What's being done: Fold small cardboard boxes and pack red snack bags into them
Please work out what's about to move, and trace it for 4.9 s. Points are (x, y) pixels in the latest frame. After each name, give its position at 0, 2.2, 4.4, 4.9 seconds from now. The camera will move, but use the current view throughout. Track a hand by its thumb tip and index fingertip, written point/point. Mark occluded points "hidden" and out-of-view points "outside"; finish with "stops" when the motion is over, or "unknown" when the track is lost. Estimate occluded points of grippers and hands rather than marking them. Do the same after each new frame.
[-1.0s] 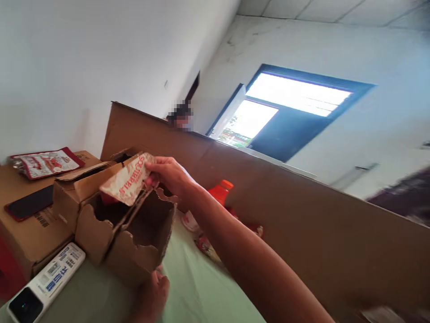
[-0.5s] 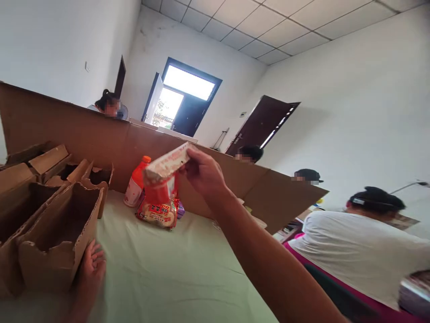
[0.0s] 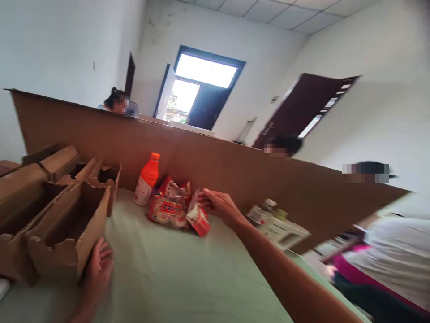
white and red snack pouch: (198, 216) hidden hidden (188, 220)
red snack bag: hidden hidden outside (49, 185)
right hand: (196, 186)/(196, 198) (91, 145)/(96, 145) (13, 202)/(2, 207) unknown

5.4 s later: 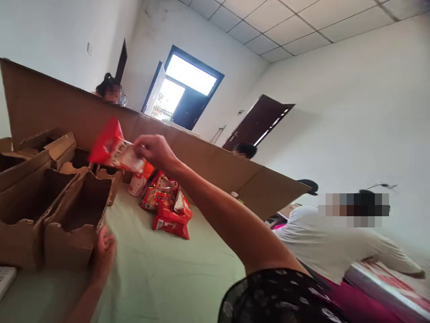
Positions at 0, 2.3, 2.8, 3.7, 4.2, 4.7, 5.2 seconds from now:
red snack bag: (116, 151) (173, 181) stops
purple tissue pack: hidden hidden hidden (163, 185) (183, 253) (167, 237) (165, 234)

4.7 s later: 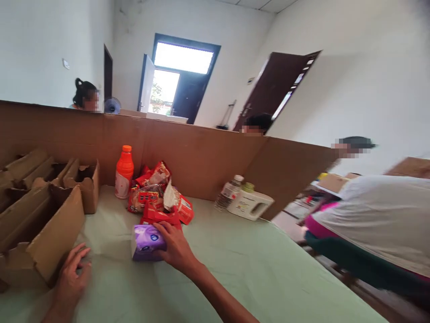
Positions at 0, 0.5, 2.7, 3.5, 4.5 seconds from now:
purple tissue pack: (149, 242) (151, 238) (159, 239) (203, 293) (163, 309)
small cardboard box: (42, 233) (42, 233) hidden (174, 307) (183, 315)
right hand: (156, 254)/(152, 225) (158, 244)/(156, 222) (170, 252)/(165, 223) (225, 319)/(196, 271) (185, 314)/(161, 294)

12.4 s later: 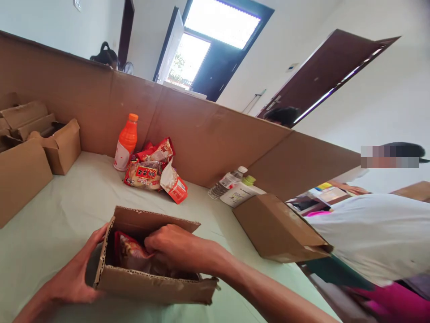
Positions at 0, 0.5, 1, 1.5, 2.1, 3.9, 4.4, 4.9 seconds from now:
red snack bag: (136, 255) (137, 251) (164, 256) (164, 256) (164, 256) hidden hidden hidden
small cardboard box: (155, 258) (151, 260) (151, 258) (151, 257) (162, 267) (348, 301) (335, 288) (323, 277)
small cardboard box: (22, 181) (22, 181) (22, 181) (22, 181) (22, 181) (22, 181) (22, 181) outside
left hand: (111, 289)/(110, 224) (114, 279)/(115, 221) unknown
right hand: (157, 254)/(159, 263) (158, 268)/(150, 268) (213, 276)/(205, 253) (188, 216)/(180, 223) (188, 226)/(182, 230) outside (158, 238)/(154, 231) (26, 166)/(11, 162)

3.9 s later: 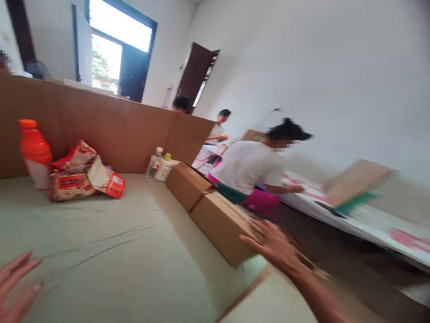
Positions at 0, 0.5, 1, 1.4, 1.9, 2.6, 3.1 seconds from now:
white and red snack pouch: (106, 179) (106, 179) (106, 179) (106, 179) (106, 179) (105, 181) (156, 228)
small cardboard box: (227, 226) (221, 222) (215, 217) (210, 214) stops
small cardboard box: outside outside outside outside (55, 252) (65, 241) (58, 240)
right hand: (246, 238)/(249, 228) (90, 256)/(84, 251) outside outside (87, 267)/(86, 276) (108, 192)/(109, 183) (163, 232)/(158, 230)

